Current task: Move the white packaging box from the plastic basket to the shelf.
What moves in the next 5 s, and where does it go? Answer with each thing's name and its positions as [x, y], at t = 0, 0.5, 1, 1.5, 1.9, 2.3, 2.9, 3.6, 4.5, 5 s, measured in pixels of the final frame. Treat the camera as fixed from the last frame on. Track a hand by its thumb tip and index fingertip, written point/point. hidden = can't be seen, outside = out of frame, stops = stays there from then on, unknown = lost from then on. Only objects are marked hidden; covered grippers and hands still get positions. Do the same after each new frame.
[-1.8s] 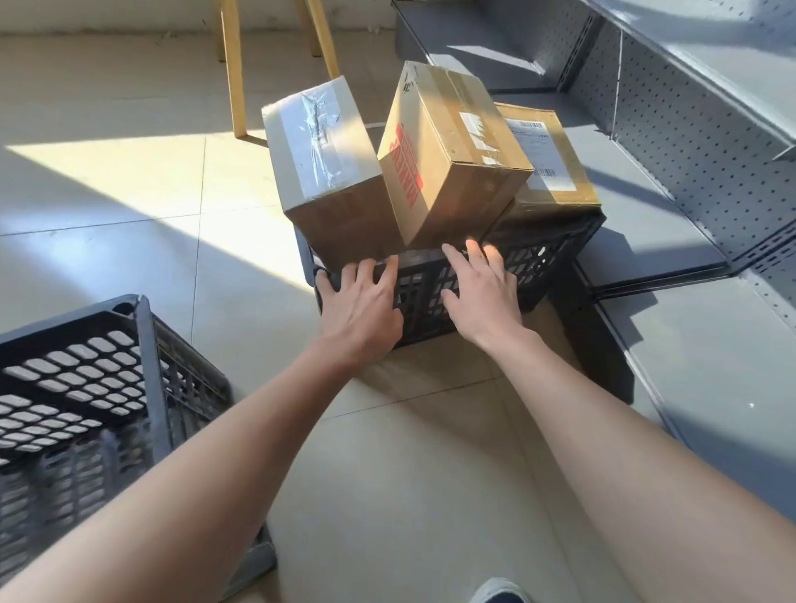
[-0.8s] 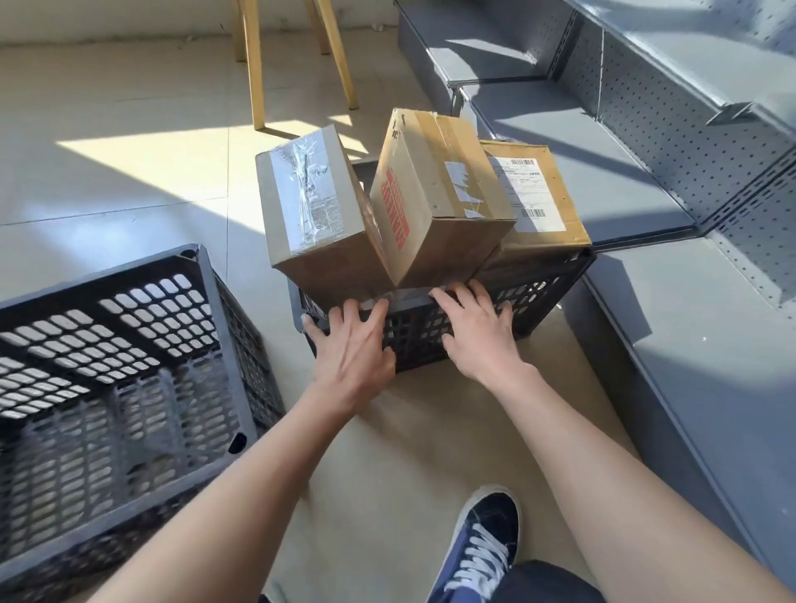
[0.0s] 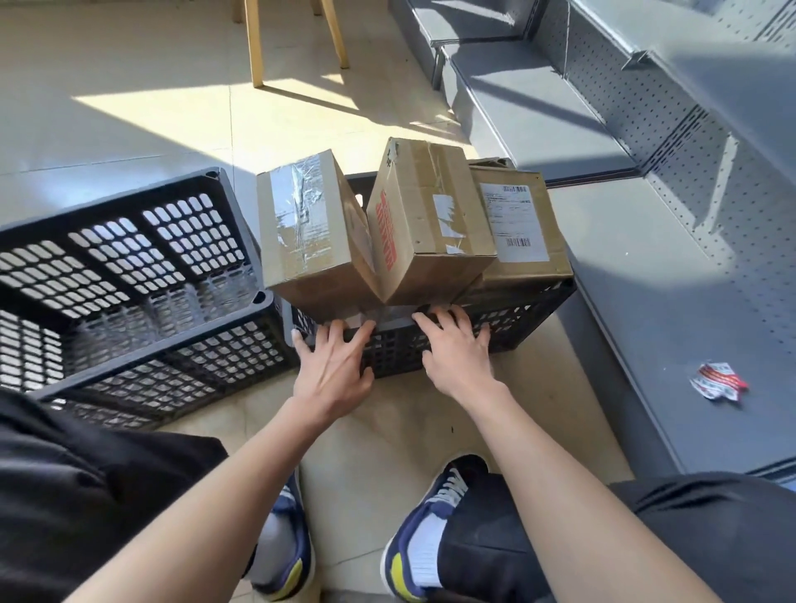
black plastic crate: [423, 311] [424, 324] [421, 332] stops
cardboard box with red print and torn label: [429, 221] [429, 221] [437, 231] [435, 230] [432, 223] [398, 210] [368, 204] [347, 204] [371, 214] [376, 216]
left hand: [369, 368]/[368, 320] [379, 362]/[377, 323] [433, 270]/[405, 224] [417, 266]/[408, 219] [419, 272]/[401, 224] [369, 251]/[352, 225] [297, 173]/[242, 138] [297, 238]/[257, 186] [294, 233]/[260, 183] [321, 213]/[313, 164]
right hand: [429, 348]/[419, 309] [439, 348]/[436, 315] [485, 273]/[497, 264] [463, 256]/[479, 256] [457, 254]/[491, 240] [441, 246]/[473, 212] [407, 299]/[405, 244] [379, 264]/[414, 200] [387, 250]/[441, 193] [389, 249]/[418, 204]

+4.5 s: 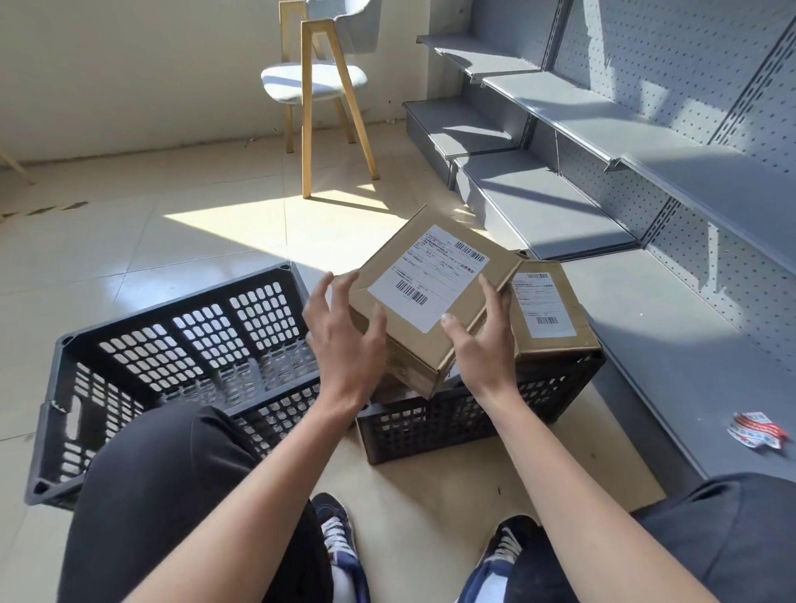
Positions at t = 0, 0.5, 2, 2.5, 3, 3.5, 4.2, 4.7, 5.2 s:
cardboard box with red print and torn label: [432, 288] [434, 290] outside hidden hidden hidden hidden hidden hidden
left hand: [381, 304]/[357, 272] [397, 289]/[389, 257] outside unknown
right hand: [445, 313]/[481, 271] [446, 312]/[464, 280] outside unknown

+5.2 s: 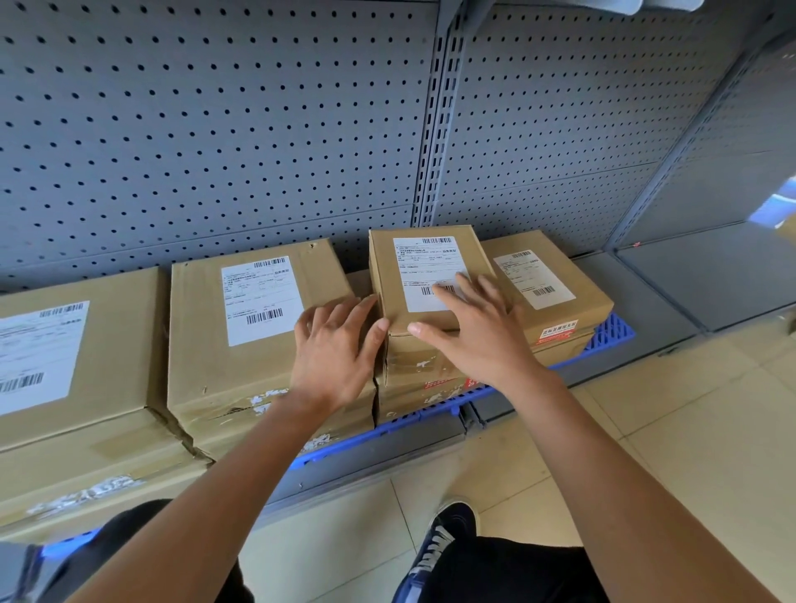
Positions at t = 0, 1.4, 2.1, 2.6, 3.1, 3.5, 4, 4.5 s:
cardboard box with red print and torn label: [433, 286] [406, 269] [393, 305] stops
left hand: [382, 319]/[371, 300] [379, 322]/[366, 284] [250, 382]/[244, 343] outside outside unknown
right hand: [413, 322]/[435, 283] [399, 304]/[396, 278] [296, 375]/[285, 334] [11, 451]/[1, 409] outside outside unknown

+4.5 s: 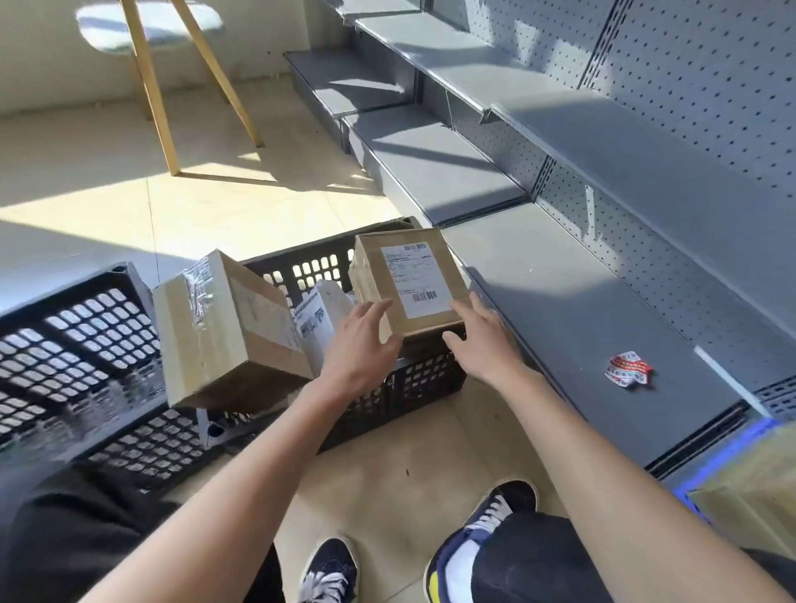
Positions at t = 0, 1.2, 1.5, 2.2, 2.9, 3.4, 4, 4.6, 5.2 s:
flat cardboard box with brown tape: [410, 282] [419, 256] [485, 254] outside outside hidden hidden hidden hidden
left hand: [401, 329]/[390, 295] [392, 315]/[397, 251] [466, 328]/[465, 252] outside outside unknown
right hand: [446, 330]/[451, 297] [437, 297]/[473, 263] [510, 315]/[561, 271] outside outside unknown

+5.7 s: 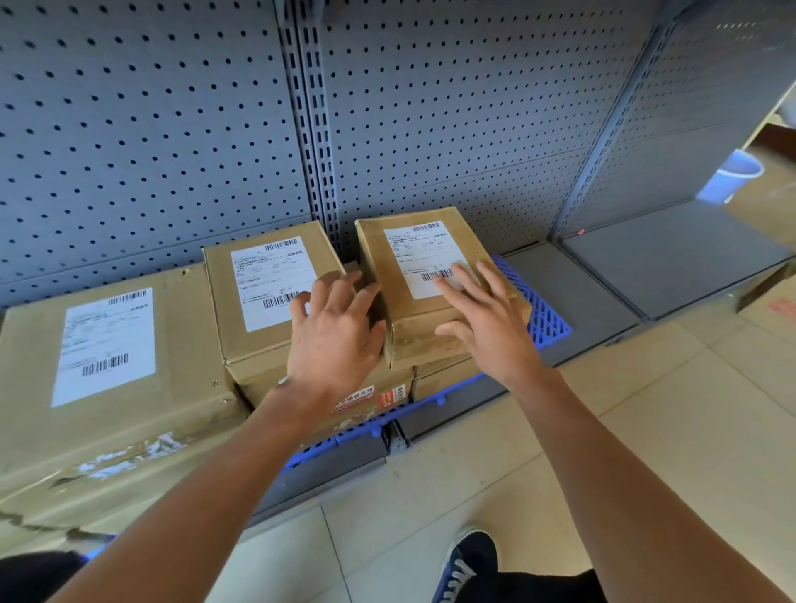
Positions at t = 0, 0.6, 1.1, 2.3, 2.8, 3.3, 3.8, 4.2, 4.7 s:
flat cardboard box with brown tape: [425, 274] [409, 260] [394, 258] [400, 266] [400, 266] hidden hidden hidden hidden
left hand: [377, 325]/[371, 289] [378, 332]/[356, 281] [381, 338]/[358, 285] [202, 406]/[199, 360] outside unknown
right hand: [440, 328]/[441, 278] [434, 314]/[415, 266] [425, 315]/[405, 263] [272, 381]/[256, 343] outside outside unknown

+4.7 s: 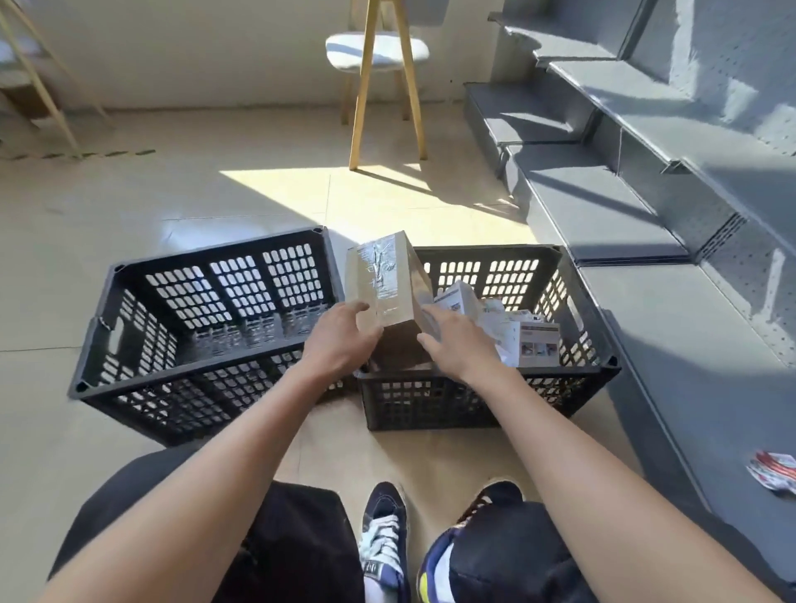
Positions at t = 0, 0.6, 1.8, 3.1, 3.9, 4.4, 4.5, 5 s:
cardboard box with shiny clear tape: [391, 292] [390, 295] [424, 272] [431, 249] [497, 263] [630, 305] [678, 322] outside
left hand: [382, 324]/[368, 301] [383, 317]/[371, 300] [389, 274]/[397, 296] [412, 279]/[352, 246] [484, 308]/[461, 250] [683, 436]/[638, 295] [739, 488]/[705, 316] outside
right hand: [422, 332]/[423, 306] [401, 317]/[414, 297] [474, 294]/[492, 275] [488, 282]/[526, 250] [522, 304]/[564, 269] [698, 409]/[786, 368] [784, 455]/outside outside

